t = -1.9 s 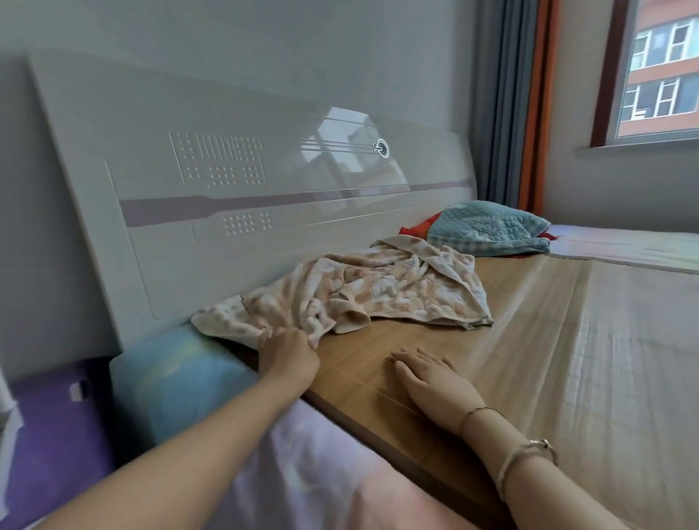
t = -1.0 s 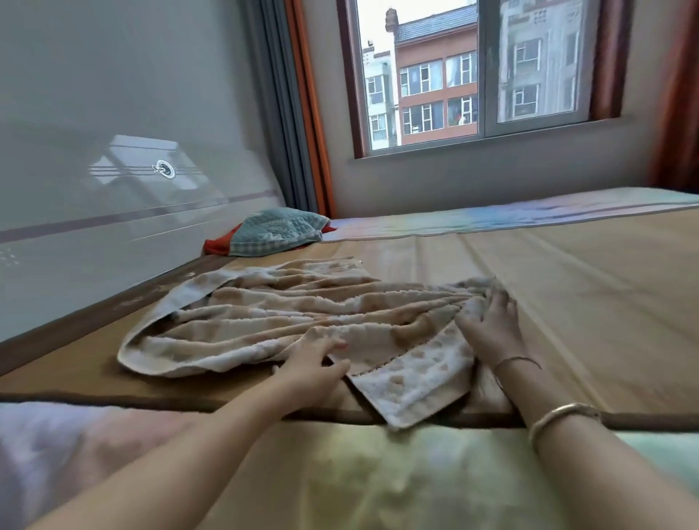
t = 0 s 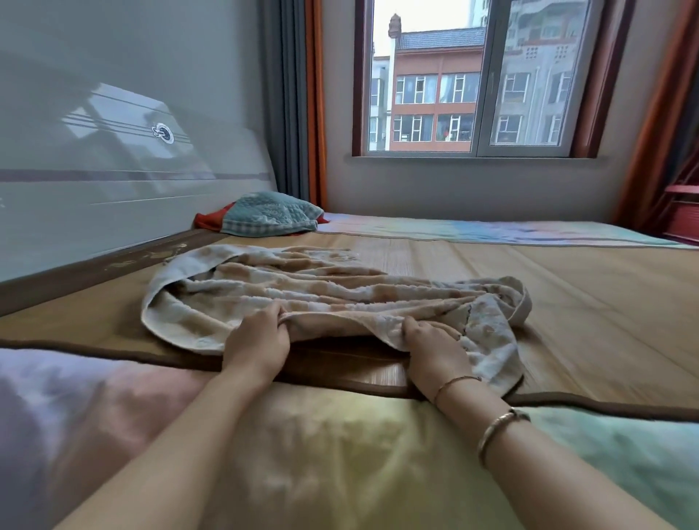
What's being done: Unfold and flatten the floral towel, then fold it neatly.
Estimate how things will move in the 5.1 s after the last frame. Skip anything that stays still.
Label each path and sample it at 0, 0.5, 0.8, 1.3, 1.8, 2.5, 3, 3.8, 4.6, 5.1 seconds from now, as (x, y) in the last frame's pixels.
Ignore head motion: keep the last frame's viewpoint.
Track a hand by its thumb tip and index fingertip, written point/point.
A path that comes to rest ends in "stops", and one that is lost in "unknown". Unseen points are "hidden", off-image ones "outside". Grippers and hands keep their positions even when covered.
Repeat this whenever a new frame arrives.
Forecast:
beige and white floral towel: (333, 297) (329, 313) (330, 319) (343, 312) (343, 260) (357, 245) (373, 288) (431, 289) (528, 293) (496, 284)
left hand: (282, 315)/(285, 318) (272, 354)/(285, 325) (254, 345)/(257, 332) (328, 320)/(328, 317) (369, 269)/(360, 265) (330, 281)/(349, 274) (414, 309)/(390, 332) (573, 310)/(554, 297) (623, 325)/(600, 303) (424, 319)/(430, 317)
right hand: (422, 345)/(405, 327) (415, 346)/(412, 333) (416, 339)/(425, 329) (391, 350)/(396, 327) (394, 272)/(397, 263) (426, 282)/(421, 276) (529, 309)/(527, 317) (619, 328)/(589, 310) outside (514, 329)/(490, 326)

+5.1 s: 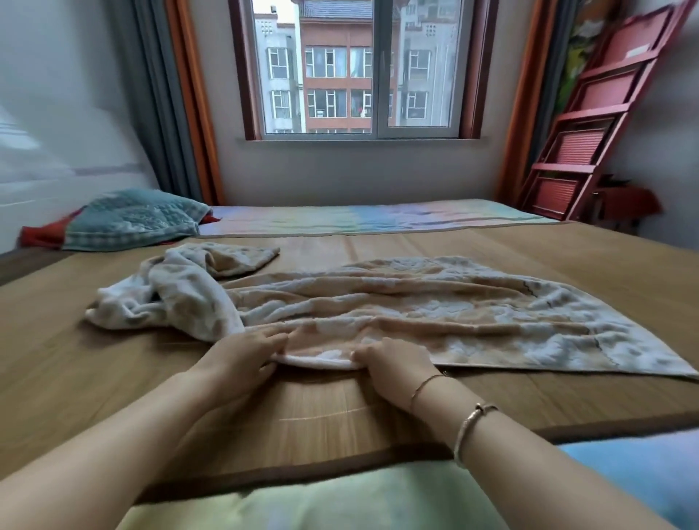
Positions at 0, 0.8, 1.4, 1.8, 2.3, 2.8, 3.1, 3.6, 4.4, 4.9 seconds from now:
beige and white floral towel: (355, 308) (300, 312) (210, 328) (239, 323) (151, 385) (205, 374) (218, 373) (206, 355) (92, 439) (136, 443)
left hand: (279, 359)/(285, 357) outside/(4, 398) (1, 391)/(1, 388) outside outside (6, 344)/outside (66, 297)/(60, 291) (79, 214)/(93, 233) outside outside
right hand: (372, 359)/(352, 356) (179, 314)/(215, 307) (27, 383)/(51, 386) (44, 333)/(85, 335) outside (108, 332)/(129, 331) (138, 297)/(158, 298) (108, 238)/(108, 232) outside (39, 294)/(41, 289)

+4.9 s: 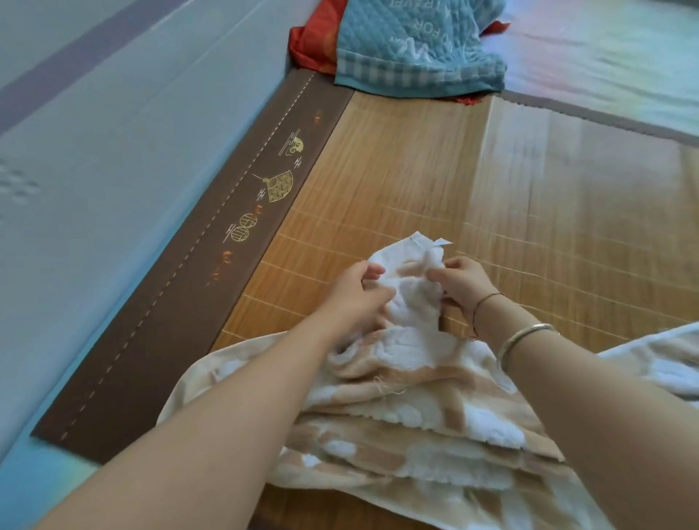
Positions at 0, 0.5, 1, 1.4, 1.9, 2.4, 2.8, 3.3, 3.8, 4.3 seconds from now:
beige and white floral towel: (475, 421) (469, 411) (441, 378) (446, 355) (465, 308) (496, 314) (496, 324) (526, 369) (526, 369) (594, 395)
left hand: (398, 286)/(389, 267) (387, 224)/(389, 226) (321, 189)/(323, 183) (319, 196)/(314, 190) (327, 171)/(298, 119) (229, 319)/(210, 320) (214, 333)/(188, 304) (597, 373)/(576, 340) outside outside
right hand: (425, 273)/(431, 273) (422, 309)/(396, 293) (451, 178)/(450, 189) (470, 218)/(467, 224) (421, 159)/(423, 91) (314, 301)/(299, 273) (327, 324)/(316, 288) outside/(698, 339) outside outside

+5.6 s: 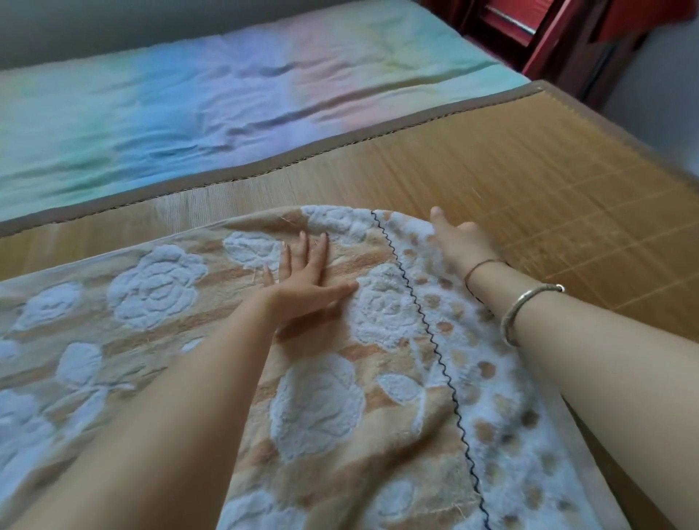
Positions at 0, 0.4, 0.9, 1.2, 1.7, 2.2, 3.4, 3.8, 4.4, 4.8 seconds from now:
beige and white floral towel: (289, 382) (292, 371) (289, 371) (289, 372) (289, 386) (203, 430) (201, 407) stops
left hand: (359, 285)/(328, 232) (360, 289)/(314, 228) (365, 292)/(328, 238) (365, 298)/(314, 232) (367, 287)/(337, 232) outside unknown
right hand: (436, 203)/(441, 250) (378, 187)/(374, 190) (431, 250)/(410, 232) (372, 230)/(396, 244) (460, 236)/(469, 236) outside unknown

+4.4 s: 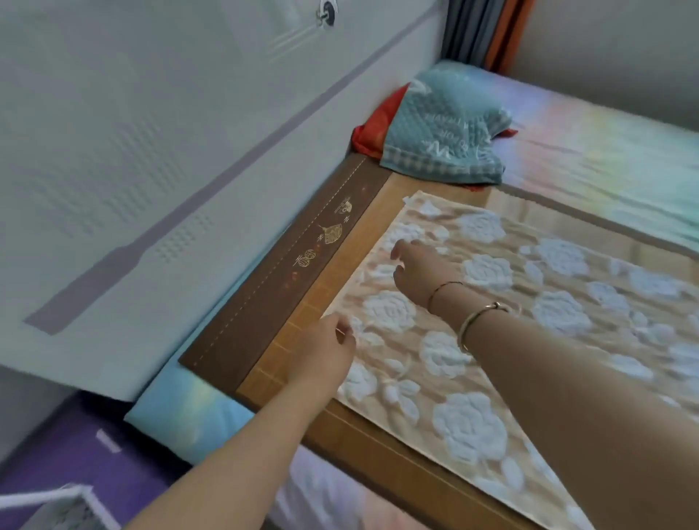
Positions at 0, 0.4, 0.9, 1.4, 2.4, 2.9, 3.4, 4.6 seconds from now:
beige and white floral towel: (524, 372) (524, 372) (440, 333) (580, 395) outside outside outside outside
left hand: (349, 327)/(355, 329) (340, 311)/(322, 305) (339, 303)/(330, 307) (492, 350)/(483, 351) outside outside outside outside
right hand: (406, 263)/(394, 252) (374, 270)/(358, 251) (381, 275)/(372, 267) (561, 279)/(545, 281) outside outside outside outside

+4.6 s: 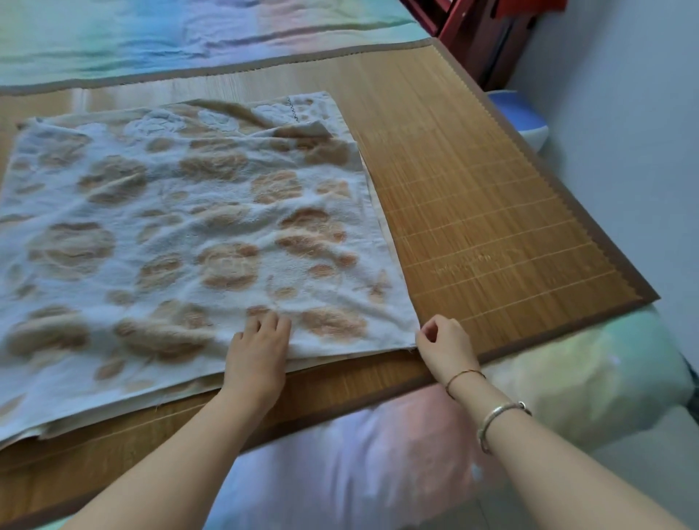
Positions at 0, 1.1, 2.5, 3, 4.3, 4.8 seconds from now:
beige and white floral towel: (191, 251) (234, 229) (252, 144) (276, 175) (242, 193) (226, 197)
left hand: (262, 352)/(283, 332) (345, 259)/(350, 236) (260, 76)/(262, 78) (291, 99)/(290, 84) (211, 153)/(195, 132) (156, 136)/(150, 135)
right hand: (419, 329)/(422, 337) (422, 241)/(413, 234) (321, 76)/(319, 81) (328, 98)/(339, 102) (269, 128)/(259, 114) (186, 118)/(188, 117)

